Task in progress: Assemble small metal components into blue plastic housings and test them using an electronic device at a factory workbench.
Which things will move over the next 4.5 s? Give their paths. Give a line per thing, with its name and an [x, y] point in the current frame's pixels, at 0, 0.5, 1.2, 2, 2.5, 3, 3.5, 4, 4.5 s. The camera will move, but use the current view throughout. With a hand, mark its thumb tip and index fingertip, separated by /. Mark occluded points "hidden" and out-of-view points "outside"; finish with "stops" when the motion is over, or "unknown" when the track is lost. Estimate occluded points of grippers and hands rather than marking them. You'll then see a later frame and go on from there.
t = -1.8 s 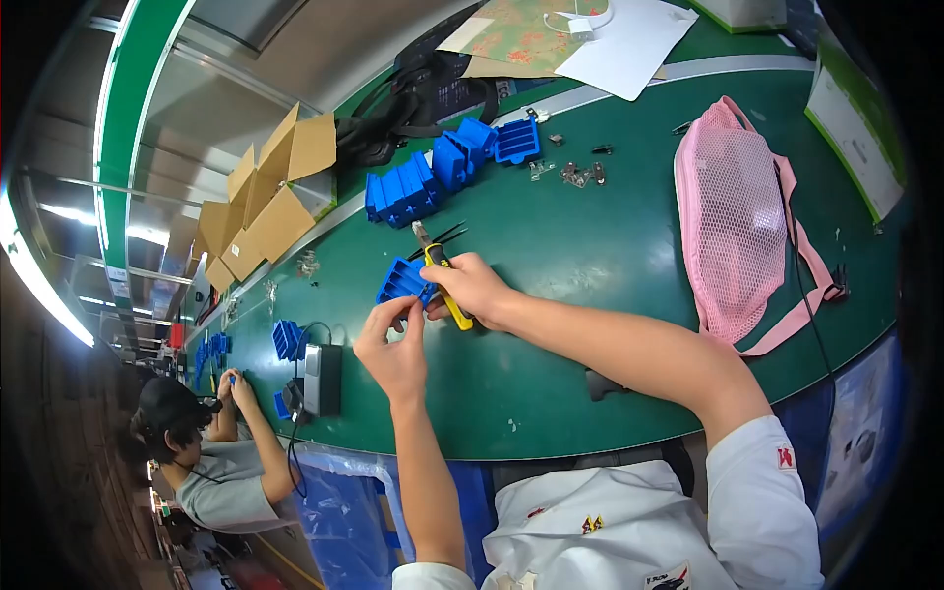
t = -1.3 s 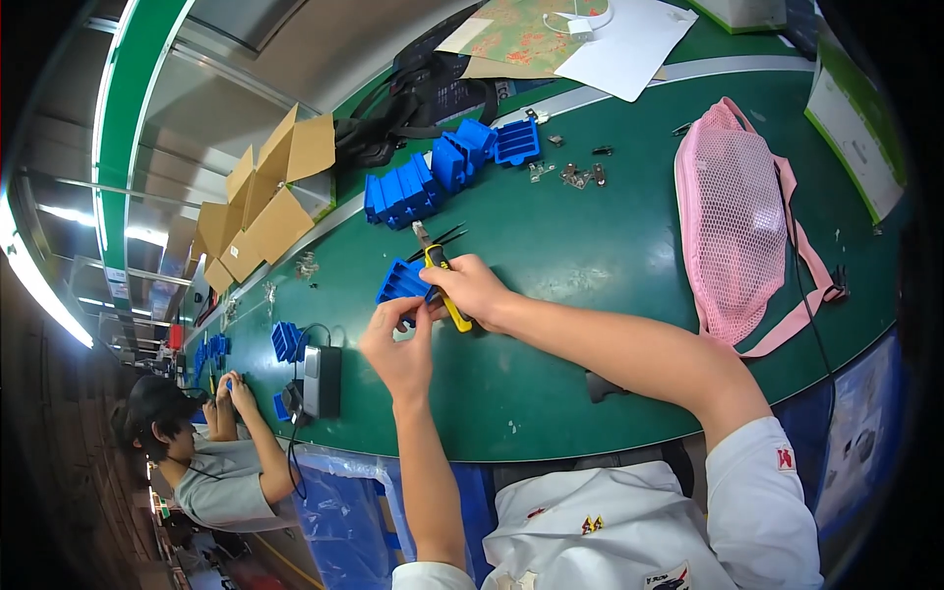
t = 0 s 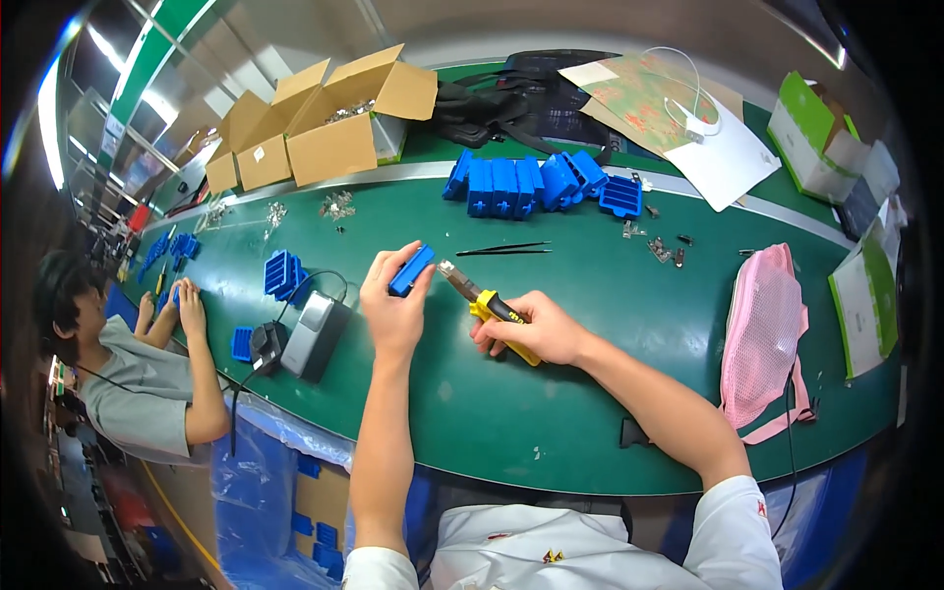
yellow and black pliers: [490, 310] [493, 309] [492, 309] [490, 313] [490, 311] [512, 300] [504, 303] [519, 273] [519, 273]
blue plastic housing: [411, 270] [413, 275] [419, 277] [418, 281] [414, 278] [310, 261] [287, 267] [273, 273] [273, 273]
blue plastic housing: [459, 174] [459, 174] [459, 174] [459, 174] [459, 174] [459, 174] [459, 174] [459, 174] [453, 238]
left hand: [432, 268]/[418, 245] [432, 270]/[419, 252] [434, 279]/[429, 256] [433, 283]/[430, 260] [432, 279]/[428, 254] [325, 254]/[307, 236] [300, 267]/[278, 250] [449, 201]/[451, 164] [426, 265]/[423, 254]
right hand: [486, 328]/[478, 338] [495, 329]/[482, 339] [507, 336]/[483, 340] [488, 336]/[483, 346] [488, 332]/[490, 351] [512, 310]/[503, 328] [503, 317]/[497, 334] [507, 295]/[490, 298] [518, 259]/[490, 280]

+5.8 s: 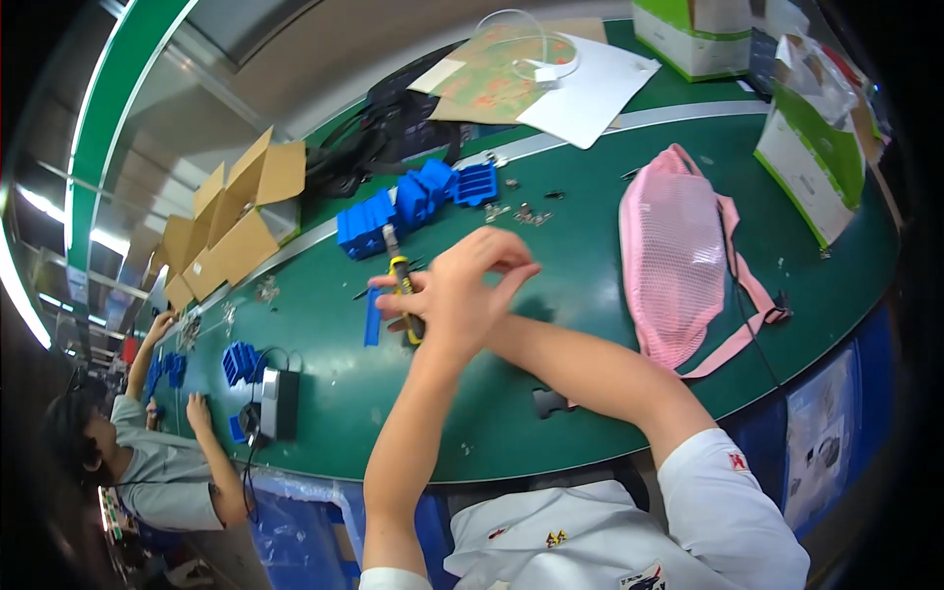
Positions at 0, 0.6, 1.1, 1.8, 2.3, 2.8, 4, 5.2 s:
yellow and black pliers: [401, 277] [417, 275] [415, 277] [423, 269] [424, 270] [420, 272] [413, 242] [405, 232]
blue plastic housing: [373, 316] [365, 315] [358, 318] [363, 306] [367, 306] [368, 309] [382, 297] [356, 279]
left hand: [531, 271]/[519, 258] [364, 317]/[361, 309] [372, 327]/[370, 315] [392, 327]/[374, 303] [399, 314]/[379, 294] [397, 317]/[385, 305] [483, 237]/[486, 227] [533, 375]/[535, 364]
right hand: [380, 303]/[373, 289] [400, 303]/[390, 278] [401, 303]/[391, 277] [408, 285]/[400, 265] [410, 281]/[400, 267] [408, 285]/[397, 271] [390, 291]/[387, 276] [380, 246]/[367, 234]

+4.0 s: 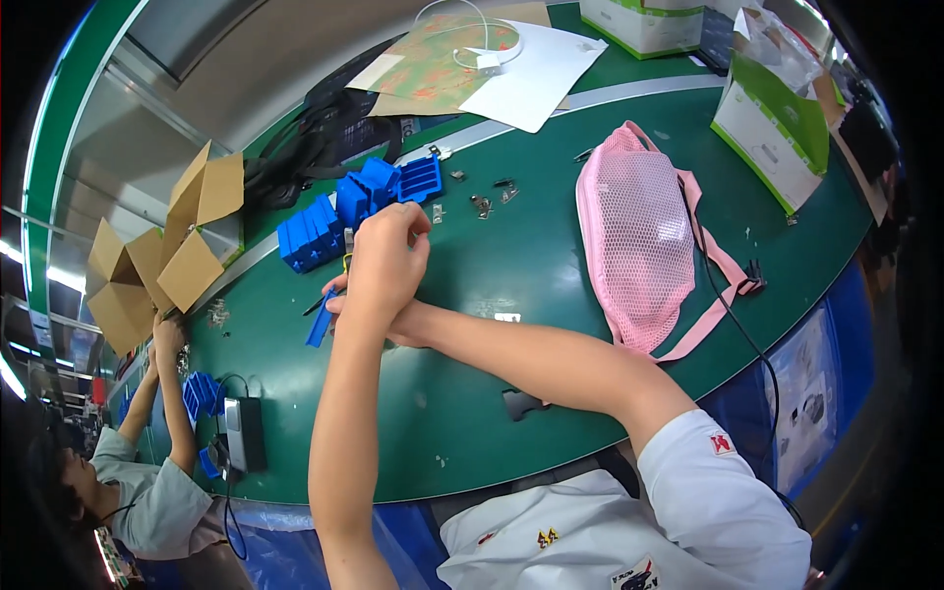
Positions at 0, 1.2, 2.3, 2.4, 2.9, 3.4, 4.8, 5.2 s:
yellow and black pliers: [350, 254] [337, 245] [350, 293] [348, 295] [346, 297] [347, 296] [372, 270] [387, 248]
blue plastic housing: [322, 319] [306, 287] [333, 342] [333, 344] [327, 338] [330, 337] [363, 307] [371, 287]
left hand: [422, 240]/[423, 229] [493, 378]/[494, 367] [313, 342]/[314, 331] [314, 347]/[313, 336] [324, 356]/[320, 343] [332, 350]/[326, 339] [365, 321]/[336, 304] [368, 314]/[344, 303]
right hand: [332, 309]/[327, 294] [312, 264]/[298, 253] [337, 335]/[330, 310] [337, 338]/[329, 311] [351, 350]/[326, 312] [344, 341]/[327, 309] [378, 281]/[360, 275] [397, 256]/[379, 254]

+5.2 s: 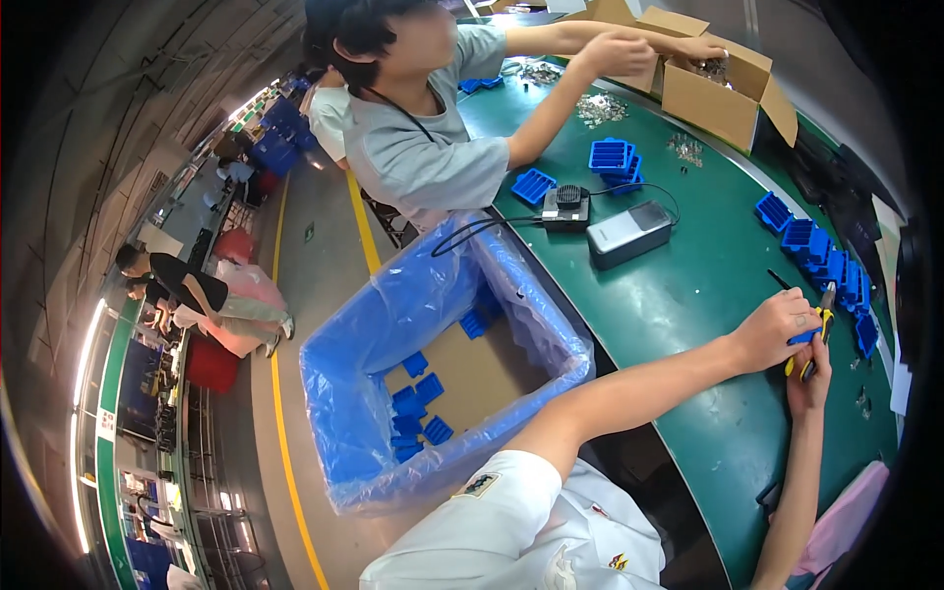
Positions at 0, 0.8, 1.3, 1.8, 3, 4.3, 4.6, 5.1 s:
yellow and black pliers: [820, 324] [820, 324] [820, 325] [821, 320] [782, 331] [777, 332] [786, 326] [796, 320]
blue plastic housing: [805, 330] [798, 332] [805, 328] [771, 253] [753, 254] stops
left hand: [805, 348]/[815, 328] [797, 342]/[806, 330] [801, 335]/[806, 326] [773, 268]/[770, 246] [760, 265]/[758, 244] stops
right hand: [819, 337]/[811, 316] [818, 333]/[810, 304] [818, 334]/[812, 311] [812, 347]/[812, 321] [779, 368]/[773, 359] [768, 362]/[755, 348] [776, 352]/[760, 348] [789, 334]/[768, 342]

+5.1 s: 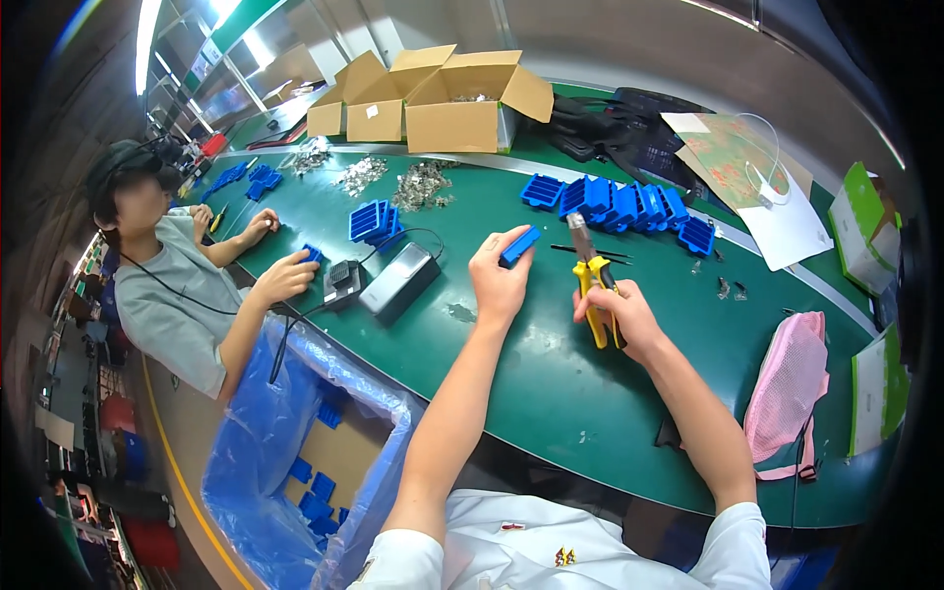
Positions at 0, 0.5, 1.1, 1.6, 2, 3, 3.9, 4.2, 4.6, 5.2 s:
yellow and black pliers: [593, 276] [605, 271] [613, 276] [623, 266] [604, 259] [605, 255] [605, 258] [607, 258] [613, 260] [616, 262]
blue plastic housing: [519, 246] [524, 243] [528, 246] [524, 246] [505, 242] [508, 241] [508, 240] [510, 238] [506, 235] [370, 147]
left hand: [532, 248]/[528, 228] [534, 248]/[530, 228] [538, 247]/[533, 228] [535, 248]/[532, 229] [513, 244]/[512, 225] [514, 245]/[511, 223] [513, 243]/[511, 223] [516, 243]/[514, 222] [512, 240]/[510, 213] [380, 148]/[322, 147]
right hand: [591, 291]/[575, 309] [602, 285]/[576, 295] [609, 283]/[581, 283] [587, 284]/[576, 274] [577, 288]/[569, 286] [591, 282]/[586, 291] [590, 280]/[588, 290] [592, 279]/[589, 289] [600, 275]/[596, 286] [599, 276]/[594, 286]

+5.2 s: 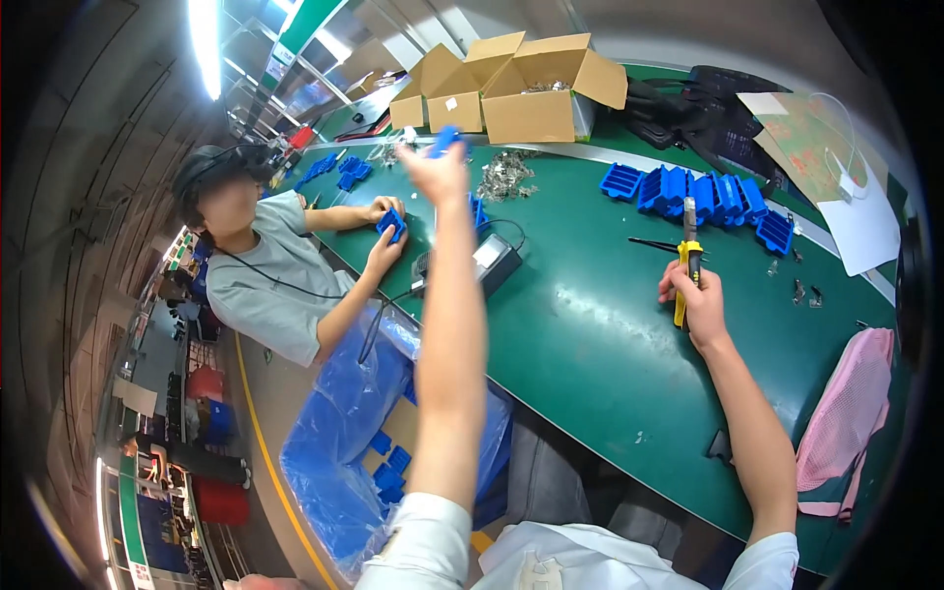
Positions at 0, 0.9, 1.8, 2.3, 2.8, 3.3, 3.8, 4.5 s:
yellow and black pliers: [689, 255] [688, 260] [692, 245] [685, 256] [688, 256] [674, 252] [650, 274] [649, 273]
blue plastic housing: [444, 143] [593, 224] [613, 228] [619, 233] [613, 234] [613, 229] [597, 222] [605, 229]
left hand: [452, 144]/[397, 145] [605, 225]/[586, 214] [624, 233]/[615, 214] [627, 236]/[621, 220] [626, 238]/[623, 222] [625, 235]/[620, 214] [608, 225]/[606, 203] [615, 232]/[618, 208]
right hand: [672, 270]/[667, 280] [671, 271]/[666, 282] [667, 275]/[671, 285] [669, 276]/[668, 286] [674, 284]/[663, 284] [663, 291]/[653, 301] [650, 318]/[646, 322] [650, 316]/[643, 319]

